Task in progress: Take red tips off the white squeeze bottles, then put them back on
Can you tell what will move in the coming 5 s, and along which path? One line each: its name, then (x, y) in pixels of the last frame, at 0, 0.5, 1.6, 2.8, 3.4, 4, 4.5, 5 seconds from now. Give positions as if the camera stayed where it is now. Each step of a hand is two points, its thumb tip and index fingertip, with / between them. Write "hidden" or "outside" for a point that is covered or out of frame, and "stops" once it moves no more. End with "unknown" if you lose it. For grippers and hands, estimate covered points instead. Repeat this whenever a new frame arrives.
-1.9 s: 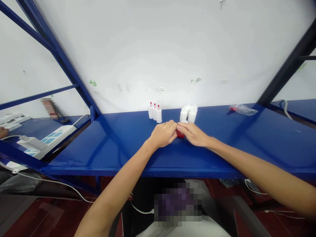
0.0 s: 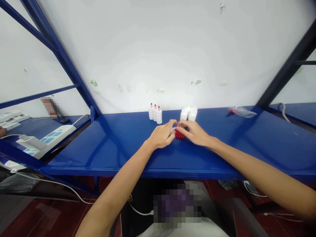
white squeeze bottle: (172, 130) (191, 120) hidden hidden hidden hidden hidden hidden
white squeeze bottle: hidden (160, 124) hidden (163, 126) (168, 127) (190, 119) hidden hidden
white squeeze bottle: hidden hidden hidden hidden hidden (164, 124) (170, 127) (166, 124)
red bottle tip: hidden (163, 122) (175, 129) (183, 131) hidden hidden hidden hidden
red bottle tip: hidden hidden hidden hidden hidden (167, 121) (175, 123) hidden
left hand: (175, 131)/(177, 124) (161, 122)/(162, 129) (172, 130)/(171, 136) (165, 125)/(166, 129) (171, 129)/(173, 125) (168, 124)/(169, 123) (177, 131)/(174, 126) (170, 124)/(170, 123)
right hand: (177, 128)/(177, 131) (190, 116)/(189, 115) (175, 133)/(176, 133) (184, 132)/(183, 132) (182, 126)/(181, 128) (188, 114)/(188, 115) (177, 121)/(179, 122) (183, 122)/(188, 128)

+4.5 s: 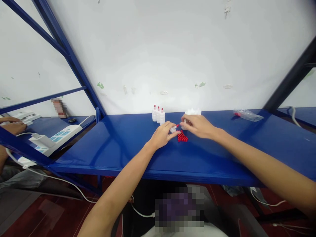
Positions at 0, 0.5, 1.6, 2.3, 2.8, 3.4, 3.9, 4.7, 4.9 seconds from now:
white squeeze bottle: (162, 118) (162, 118) (162, 118) (162, 118) (162, 118) (163, 119) (165, 126) (165, 124) (161, 122)
white squeeze bottle: (173, 129) (169, 126) (168, 127) (173, 128) (184, 117) (186, 121) stops
red bottle tip: (162, 110) (162, 110) (162, 110) (162, 110) (162, 110) (162, 110) (165, 117) (177, 126) (181, 129)
red bottle tip: (178, 125) hidden (185, 134) hidden hidden hidden hidden hidden hidden
left hand: (180, 133)/(177, 128) (173, 126)/(173, 125) (173, 127)/(170, 129) (177, 132)/(176, 126) (169, 119)/(166, 115) (165, 117)/(162, 113) (167, 122)/(166, 119) (167, 126)/(169, 120) (163, 124)/(164, 118)
right hand: (180, 123)/(182, 124) (187, 125)/(192, 131) (188, 135)/(188, 138) (184, 128)/(185, 132) (187, 116)/(187, 118) (187, 115)/(190, 119) (186, 113)/(189, 120) (184, 124)/(188, 132) (189, 132)/(191, 134)

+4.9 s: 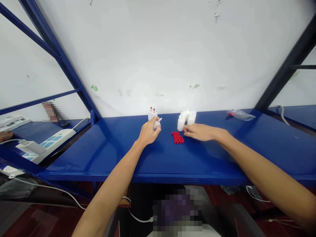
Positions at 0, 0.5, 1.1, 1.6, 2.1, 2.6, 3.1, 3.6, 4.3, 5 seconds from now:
white squeeze bottle: (156, 124) (157, 125) (159, 127) (169, 132) (184, 122) (188, 126) hidden hidden hidden hidden
white squeeze bottle: hidden hidden hidden hidden (159, 128) (161, 128) (171, 133) (159, 126) (161, 128) (188, 126)
red bottle tip: (176, 131) (185, 137) (183, 137) hidden hidden hidden hidden hidden hidden hidden
red bottle tip: hidden hidden hidden hidden (163, 125) (165, 124) (176, 129) (179, 133) (184, 138) hidden
left hand: (159, 126)/(160, 120) (159, 127)/(161, 123) (162, 129)/(163, 126) (172, 135)/(174, 127) (164, 126)/(162, 132) (165, 128)/(165, 126) (174, 135)/(175, 129) (162, 127)/(162, 124) (165, 129)/(165, 127) (168, 129)/(166, 130)
right hand: (185, 133)/(187, 136) (187, 138)/(187, 140) (185, 138)/(186, 139) (176, 131)/(177, 133) (187, 122)/(190, 127) (188, 128)/(193, 132) (175, 129)/(179, 134) (185, 133)/(188, 136) (187, 140)/(188, 142) (188, 123)/(192, 127)

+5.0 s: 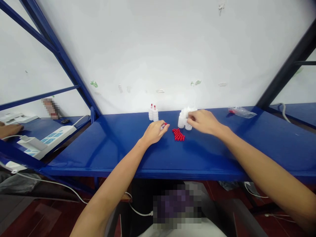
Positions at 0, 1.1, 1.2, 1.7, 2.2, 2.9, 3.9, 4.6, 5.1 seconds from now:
white squeeze bottle: (162, 127) (159, 124) (161, 126) hidden hidden (155, 125) (160, 127) (180, 120) (188, 121)
red bottle tip: (166, 124) (163, 121) (165, 122) hidden hidden (188, 137) (186, 133) hidden hidden
left hand: (169, 126)/(167, 127) (163, 124)/(162, 127) (165, 125)/(165, 126) (172, 132)/(171, 132) (169, 128)/(170, 130) (157, 125)/(158, 128) (163, 128)/(164, 127) (171, 126)/(170, 120) (159, 123)/(159, 133)
right hand: (189, 120)/(192, 124) (186, 127)/(179, 125) (185, 126)/(178, 125) (173, 128)/(177, 133) (176, 124)/(182, 130) (191, 140)/(194, 140) (187, 135)/(189, 136) (182, 119)/(185, 123) (190, 116)/(193, 119)

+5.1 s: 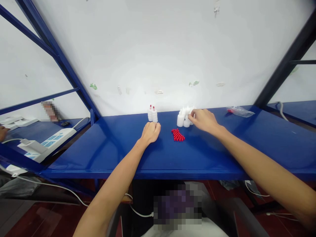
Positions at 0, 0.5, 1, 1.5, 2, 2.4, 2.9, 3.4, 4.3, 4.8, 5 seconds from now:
white squeeze bottle: hidden (169, 127) (163, 126) (160, 123) (160, 123) (161, 123) (161, 125) (171, 129) (179, 119) (187, 120) (187, 120)
red bottle tip: hidden (174, 123) (177, 128) (181, 132) (184, 136) (184, 136) (183, 136) hidden hidden hidden hidden
left hand: (159, 123)/(159, 133) (172, 130)/(175, 123) (165, 126)/(167, 124) (163, 124)/(164, 122) (163, 124)/(164, 123) (163, 124)/(165, 123) (163, 126)/(163, 125) (174, 132)/(175, 127) (165, 125)/(166, 118) (163, 124)/(166, 124) (167, 126)/(169, 125)
right hand: (189, 116)/(192, 119) (174, 129)/(175, 128) (183, 124)/(186, 130) (186, 132)/(190, 134) (190, 139)/(190, 140) (189, 138)/(190, 140) (188, 138)/(188, 139) (175, 129)/(177, 131) (184, 115)/(180, 115) (191, 114)/(187, 112) (188, 113)/(187, 113)

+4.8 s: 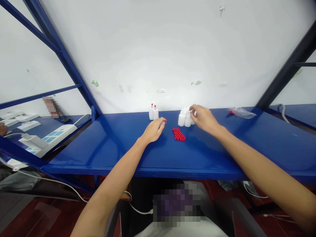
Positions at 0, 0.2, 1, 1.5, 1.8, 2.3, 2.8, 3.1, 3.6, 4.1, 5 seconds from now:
white squeeze bottle: (156, 115) (156, 115) (156, 115) (156, 115) (156, 115) (156, 115) (156, 115) (156, 115) (156, 115) (157, 115) (163, 119)
white squeeze bottle: (162, 123) (164, 125) (164, 125) (163, 128) (163, 128) (169, 128) (174, 128) (194, 115) (193, 117) hidden hidden
red bottle tip: (165, 121) (169, 122) (180, 131) (187, 137) (186, 138) hidden hidden hidden hidden hidden hidden
left hand: (164, 123)/(167, 123) (168, 125)/(170, 124) (164, 126)/(168, 123) (166, 129)/(167, 130) (166, 128)/(168, 129) (175, 131)/(174, 123) (176, 131)/(175, 121) (165, 122)/(165, 117) (149, 112)/(150, 112) (159, 111)/(155, 109) (164, 121)/(165, 118)
right hand: (192, 114)/(188, 111) (189, 113)/(188, 112) (183, 130)/(190, 132) (191, 141)/(193, 141) (190, 141)/(192, 141) (182, 130)/(185, 133) (179, 123)/(181, 128) (196, 108)/(195, 112) (191, 111)/(192, 115) (183, 121)/(184, 127) (182, 124)/(178, 124)

